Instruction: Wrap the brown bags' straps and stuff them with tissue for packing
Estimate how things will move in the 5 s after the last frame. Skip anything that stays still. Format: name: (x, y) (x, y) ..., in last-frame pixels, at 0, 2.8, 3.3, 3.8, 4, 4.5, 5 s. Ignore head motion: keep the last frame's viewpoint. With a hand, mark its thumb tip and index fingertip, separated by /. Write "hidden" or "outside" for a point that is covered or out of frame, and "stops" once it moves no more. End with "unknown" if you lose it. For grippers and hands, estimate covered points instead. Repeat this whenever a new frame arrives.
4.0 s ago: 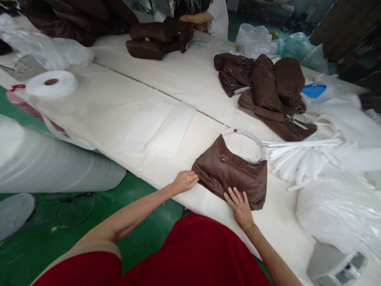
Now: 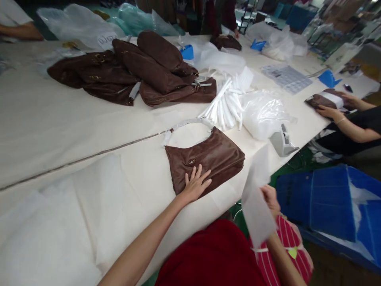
white tissue sheet: hidden hidden (218, 178) (230, 172) (231, 171) (219, 180) (218, 184)
white foam tube: hidden (260, 130) (229, 179) (224, 170) (223, 170) (216, 175) hidden

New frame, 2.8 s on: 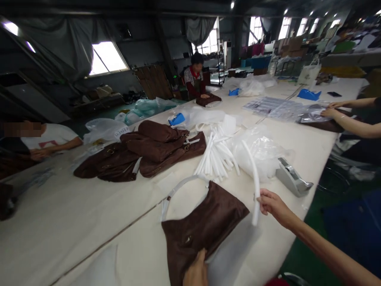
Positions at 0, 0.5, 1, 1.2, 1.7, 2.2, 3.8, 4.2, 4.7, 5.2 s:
brown handbag with wrapped strap: hidden (203, 227) (205, 230) (204, 229) (208, 232) (211, 228) (213, 233) stops
long white foam wrapping strip: hidden hidden hidden hidden hidden (245, 283) (189, 200) (192, 199) (189, 195) (216, 233)
white tissue sheet: hidden (231, 280) (246, 266) (247, 260) (235, 279) (233, 279) hidden hidden hidden hidden
white foam tube: (256, 181) (243, 260) (236, 240) (235, 240) (227, 251) hidden hidden hidden hidden hidden
right hand: (256, 199)/(256, 200) (231, 283)/(234, 279) (211, 269)/(212, 281) (215, 270)/(218, 285) (242, 221)/(237, 222) (258, 230)/(242, 237) (200, 200)/(202, 199) (199, 198)/(201, 195) (194, 198)/(195, 197) (229, 242)/(214, 244)

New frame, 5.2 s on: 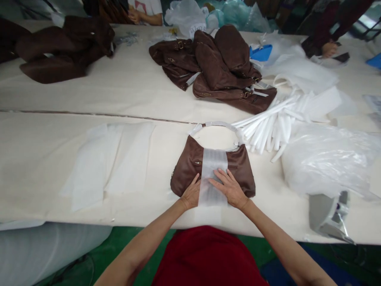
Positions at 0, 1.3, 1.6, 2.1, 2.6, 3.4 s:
left hand: (207, 197)/(213, 184) (209, 202)/(216, 191) (207, 203)/(216, 195) (207, 202)/(216, 196) (207, 198)/(214, 195) (204, 189)/(205, 188)
right hand: (219, 188)/(209, 180) (214, 229)/(207, 225) (212, 235)/(204, 231) (218, 210)/(211, 208) (212, 224)/(209, 226) (219, 184)/(219, 188)

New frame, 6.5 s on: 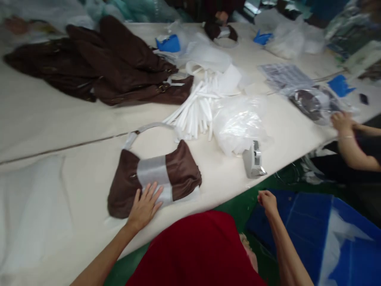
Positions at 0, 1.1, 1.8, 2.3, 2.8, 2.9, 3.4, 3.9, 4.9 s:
long white foam wrapping strip: (154, 178) (151, 184) (152, 177) (154, 176) (156, 175) (154, 175) (155, 182) (153, 183) (146, 166)

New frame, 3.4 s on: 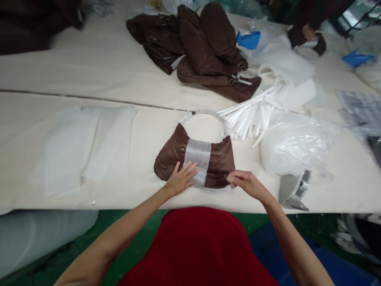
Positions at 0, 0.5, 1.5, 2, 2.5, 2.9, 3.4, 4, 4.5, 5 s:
brown handbag with wrapped strap: (196, 160) (196, 160) (196, 160) (196, 160) (196, 160) (196, 160) (194, 163) (186, 165) (201, 166) (205, 166)
long white foam wrapping strip: (197, 161) (197, 161) (198, 145) (198, 145) (198, 145) (198, 145) (194, 163) (186, 165) (202, 167) (202, 166)
right hand: (230, 178)/(230, 183) (192, 168)/(192, 170) (192, 160)/(194, 147) (197, 160)/(201, 146) (197, 162)/(200, 149) (204, 159)/(206, 147) (225, 154)/(225, 157) (218, 161)/(217, 153) (237, 165)/(233, 152) (233, 165)/(229, 155)

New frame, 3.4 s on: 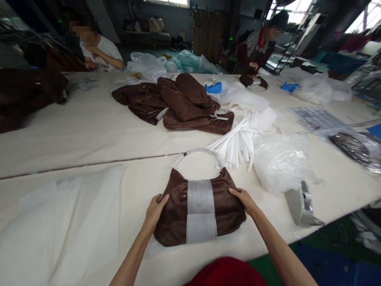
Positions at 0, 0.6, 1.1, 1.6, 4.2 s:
brown handbag with wrapped strap: (200, 210) (194, 217) (211, 213) (217, 213) hidden
long white foam wrapping strip: (201, 211) (195, 218) (214, 215) (215, 216) hidden
left hand: (166, 195)/(161, 194) (162, 204)/(156, 200) (167, 209)/(158, 202) (205, 174)/(200, 166) (171, 188)/(161, 183)
right hand: (229, 189)/(229, 191) (225, 200)/(221, 190) (246, 200)/(236, 186) (242, 201)/(234, 190) unknown

